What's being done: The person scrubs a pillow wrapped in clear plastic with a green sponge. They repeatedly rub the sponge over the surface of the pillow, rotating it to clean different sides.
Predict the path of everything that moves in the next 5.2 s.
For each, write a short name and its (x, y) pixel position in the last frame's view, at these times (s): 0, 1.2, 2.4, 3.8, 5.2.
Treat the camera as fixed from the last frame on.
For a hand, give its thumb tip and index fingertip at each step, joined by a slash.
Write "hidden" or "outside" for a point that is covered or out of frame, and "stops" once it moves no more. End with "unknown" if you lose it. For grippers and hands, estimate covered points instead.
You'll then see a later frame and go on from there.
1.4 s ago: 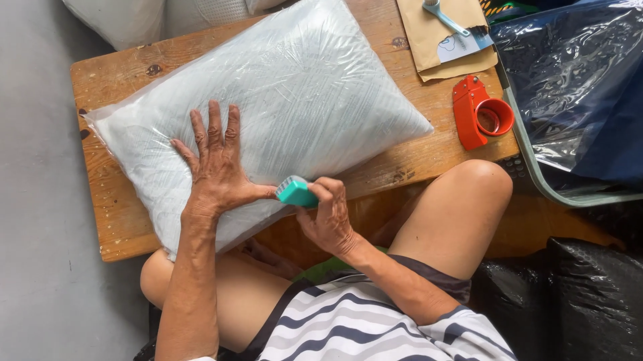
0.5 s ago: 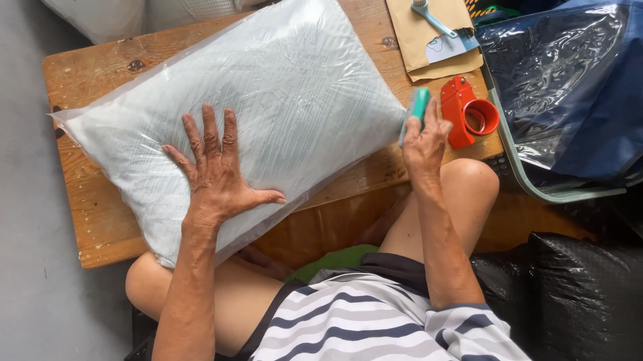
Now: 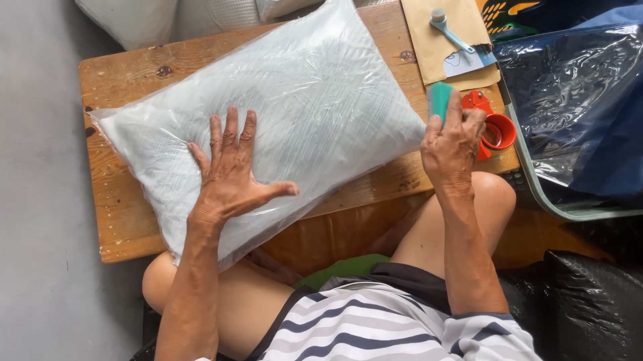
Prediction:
white pillow wrapped in clear plastic: (263, 126) (261, 127) (255, 132) (263, 136) (260, 141)
green scrubbing sponge brush: (438, 103) (344, 19) (380, 16) (345, 37) outside
left hand: (298, 190)/(251, 111) (254, 112)/(158, 54) (275, 141)/(191, 91) (283, 154)/(198, 101) (283, 152)/(196, 102)
right hand: (438, 116)/(458, 89) (346, 31)/outside (380, 21)/outside (361, 53)/(339, 18) (345, 3)/outside

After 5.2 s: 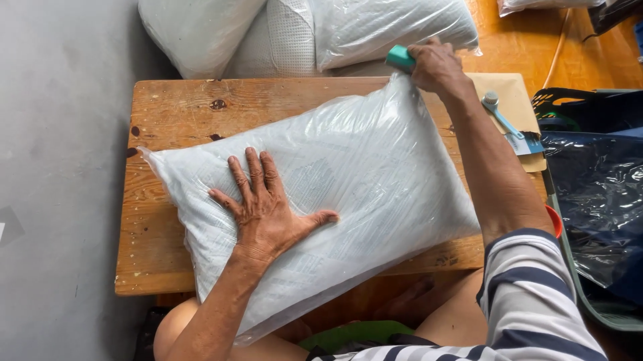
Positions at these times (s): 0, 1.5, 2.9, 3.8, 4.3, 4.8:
white pillow wrapped in clear plastic: (316, 201) (317, 205) (317, 195) (325, 199) (325, 201) (329, 201)
green scrubbing sponge brush: (403, 59) (423, 75) (343, 210) (338, 252) (480, 217) (474, 181)
left hand: (338, 215)/(260, 152) (313, 189)/(260, 154) (298, 177)/(258, 148) (324, 188)/(256, 152) stops
right hand: (412, 75)/(404, 61) (433, 92)/(435, 67) (348, 231)/(344, 202) (342, 278)/(344, 251) (473, 226)/(498, 213) (480, 201)/(490, 176)

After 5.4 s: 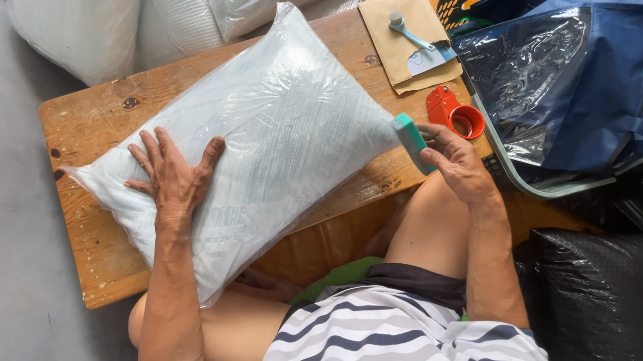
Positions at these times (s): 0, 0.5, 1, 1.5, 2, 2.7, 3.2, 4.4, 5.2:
white pillow wrapped in clear plastic: (239, 148) (245, 146) (242, 151) (238, 150) (245, 151) (251, 132) (252, 137) (255, 132) (257, 129)
green scrubbing sponge brush: (413, 141) (265, 249) (383, 152) (392, 125) (281, 186) (311, 159) (343, 83) (276, 276) (264, 271)
left hand: (222, 135)/(159, 130) (221, 132)/(160, 130) (218, 132)/(158, 131) (218, 134)/(157, 131) (157, 160)/(77, 157) (200, 192)/(186, 209) (205, 205)/(185, 219) (188, 220)/(194, 208) (202, 228)/(211, 211)
right hand: (423, 148)/(418, 122) (277, 256)/(269, 233) (370, 166)/(388, 151) (385, 141)/(407, 116) (289, 205)/(286, 169) (314, 173)/(311, 145) (352, 98)/(354, 67) (292, 279)/(269, 271) (280, 277)/(257, 265)

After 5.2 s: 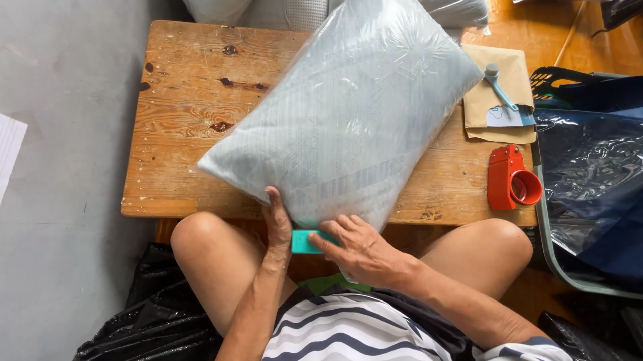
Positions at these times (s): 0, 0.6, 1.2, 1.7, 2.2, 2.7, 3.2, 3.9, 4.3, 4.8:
white pillow wrapped in clear plastic: (347, 115) (350, 131) (356, 137) (356, 138) (355, 139) (352, 140) (350, 137) (358, 136) stops
green scrubbing sponge brush: (311, 242) (362, 76) (334, 102) (298, 206) (362, 53) (327, 50) (283, 36) (282, 101) (230, 142) (207, 192)
left hand: (267, 182)/(271, 171) (290, 190)/(266, 169) (292, 185)/(278, 168) (234, 220)/(264, 170) (308, 204)/(287, 177) (306, 202)/(296, 192) (309, 205)/(304, 202) (309, 205)/(304, 197) (306, 205)/(307, 196) (294, 201)/(292, 220)
right hand: (324, 253)/(308, 233) (369, 97)/(367, 72) (349, 119)/(338, 100) (313, 222)/(294, 197) (367, 69)/(368, 47) (335, 71)/(337, 61) (297, 53)/(298, 42) (302, 114)/(301, 112) (249, 151)/(251, 152) (240, 189)/(206, 178)

